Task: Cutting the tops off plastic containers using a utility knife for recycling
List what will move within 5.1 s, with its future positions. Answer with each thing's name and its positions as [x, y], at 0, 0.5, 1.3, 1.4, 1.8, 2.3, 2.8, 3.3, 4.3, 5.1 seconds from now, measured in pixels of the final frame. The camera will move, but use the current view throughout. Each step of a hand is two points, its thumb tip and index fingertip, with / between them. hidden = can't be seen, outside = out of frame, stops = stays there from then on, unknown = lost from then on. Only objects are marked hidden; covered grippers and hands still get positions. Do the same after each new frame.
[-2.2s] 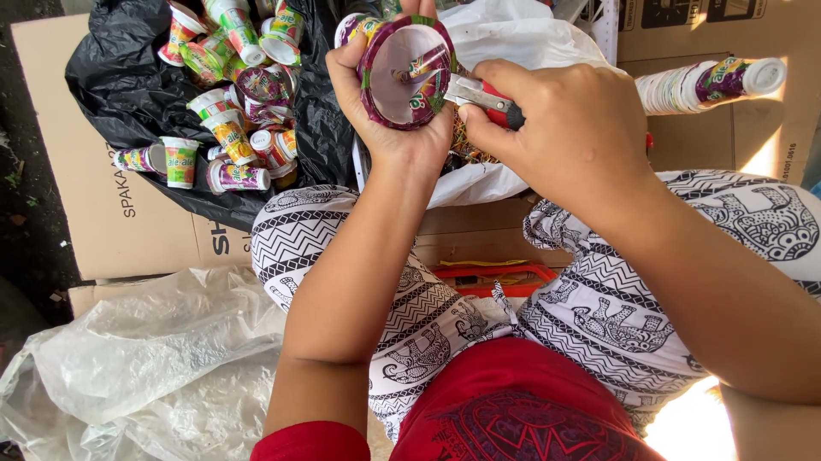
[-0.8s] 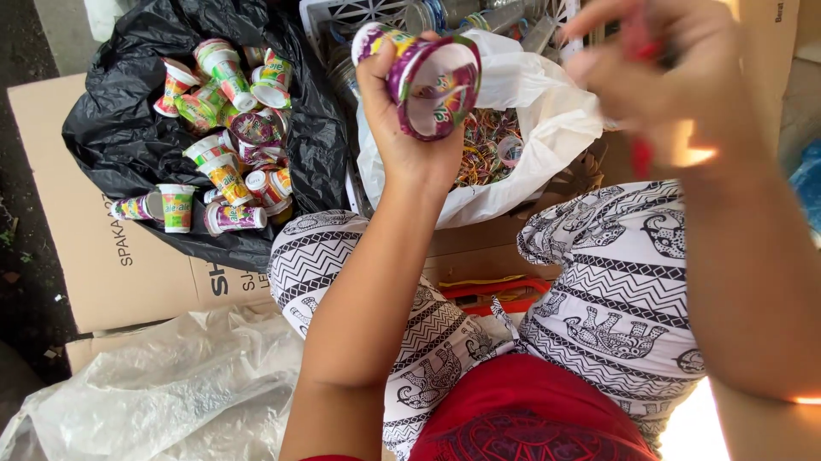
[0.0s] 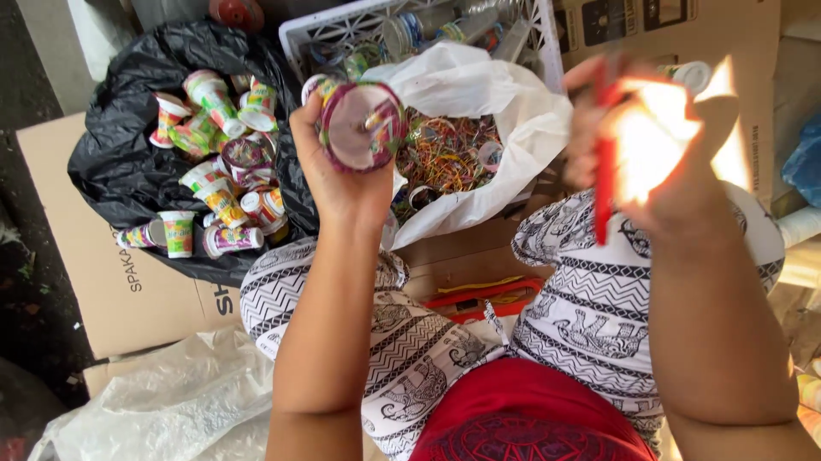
purple plastic cup: [355, 119] [385, 145] [371, 120] [375, 118] [374, 119] [375, 128] [374, 125] [377, 129] [380, 128] [383, 122]
red utility knife: [604, 143] [491, 189] [487, 178] [485, 177] [476, 181] [472, 203] [469, 207] [470, 215] stops
purple foil lid scrap: [380, 120] [407, 153] [400, 126] [401, 123] [405, 126] [406, 134] [398, 134] [403, 141] [404, 132] [410, 132]
left hand: [311, 103]/[338, 88] [354, 119]/[375, 105] [329, 108]/[324, 72] [331, 105]/[322, 71] [330, 107]/[326, 72] [325, 103]/[360, 91] [328, 97]/[359, 86] [331, 97]/[362, 85] [337, 99]/[365, 98] [335, 99]/[368, 94]
right hand: [732, 93]/[575, 80] [511, 134]/[464, 152] [490, 192]/[474, 150] [490, 189]/[473, 150] [480, 192]/[463, 154] [473, 196]/[451, 171] [469, 199]/[444, 164] [461, 199]/[436, 173] [466, 204]/[443, 174] [459, 195]/[433, 178]

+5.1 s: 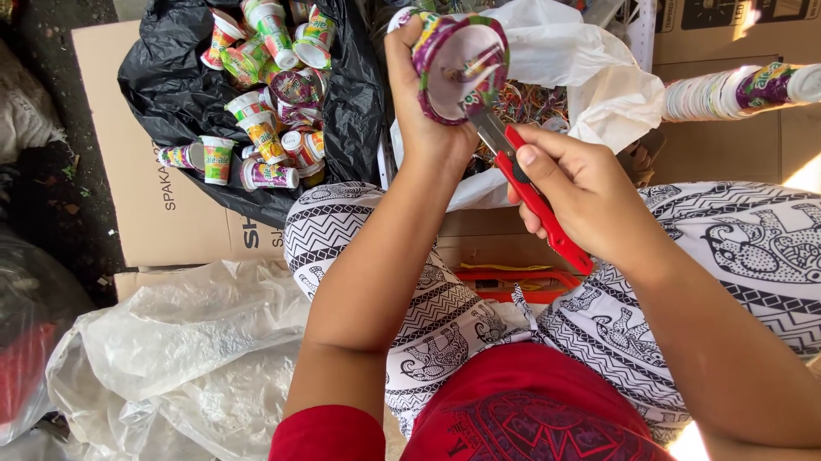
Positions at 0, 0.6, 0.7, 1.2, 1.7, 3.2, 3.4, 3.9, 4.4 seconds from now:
purple plastic cup: [453, 63] [446, 58] [450, 59] [448, 61] [459, 62] [536, 105] [545, 101] [568, 57] [592, 85]
red utility knife: [527, 184] [548, 154] [554, 148] [603, 132] [552, 139] [641, 114] [645, 120] [646, 132] [690, 115]
purple foil lid scrap: [480, 79] [504, 123] [509, 116] [509, 110] hidden hidden hidden hidden hidden
left hand: [407, 26]/[444, 27] [406, 31]/[432, 10] [411, 31]/[425, 15] [414, 35]/[413, 19] [434, 35]/[417, 17] [512, 83]/[477, 66] [512, 61]/[505, 43] [535, 111]/[488, 11] [519, 83]/[500, 19]
right hand: [525, 155]/[496, 133] [513, 167]/[514, 139] [513, 163]/[520, 124] [550, 129]/[566, 108] [503, 149]/[513, 148] [595, 116]/[609, 108] [599, 122]/[613, 115] [621, 112]/[627, 117] [632, 127]/[653, 130]

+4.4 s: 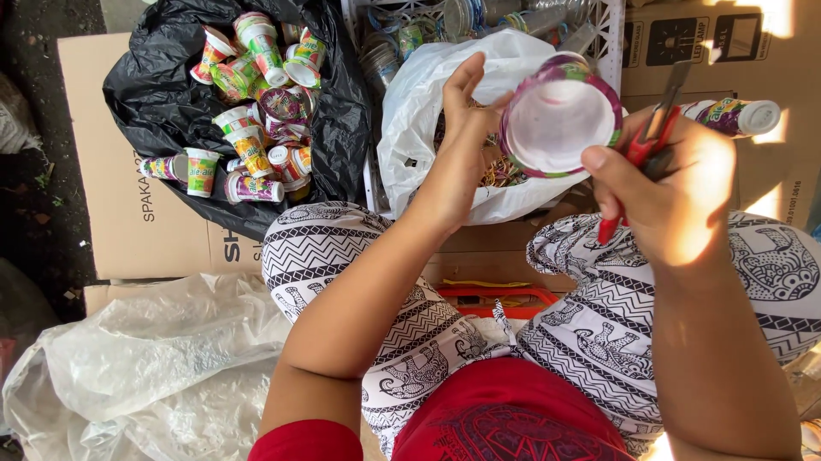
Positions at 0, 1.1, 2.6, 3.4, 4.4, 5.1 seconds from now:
purple plastic cup: [561, 118] [488, 154] [487, 142] [482, 139] stops
red utility knife: [645, 147] [577, 187] [558, 180] [568, 172] [561, 178] [557, 179]
left hand: [496, 115]/[479, 55] [514, 146]/[509, 105] [526, 139]/[515, 82] [513, 124]/[511, 78] [504, 118]/[500, 76] [496, 125]/[486, 74]
right hand: [596, 156]/[615, 159] [556, 191]/[555, 178] [534, 190]/[536, 182] [547, 177]/[557, 173] [537, 183]/[546, 179] [534, 185]/[535, 187]

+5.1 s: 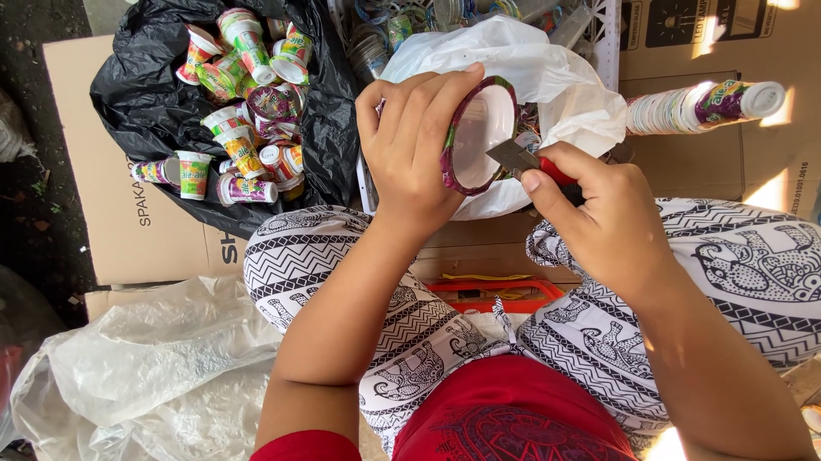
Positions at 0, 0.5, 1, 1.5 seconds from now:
purple plastic cup: [467, 132] [462, 123] [473, 120] [469, 113]
left hand: [486, 119]/[473, 66] [484, 109]/[462, 59] [496, 103]/[467, 60] [495, 101]/[460, 56]

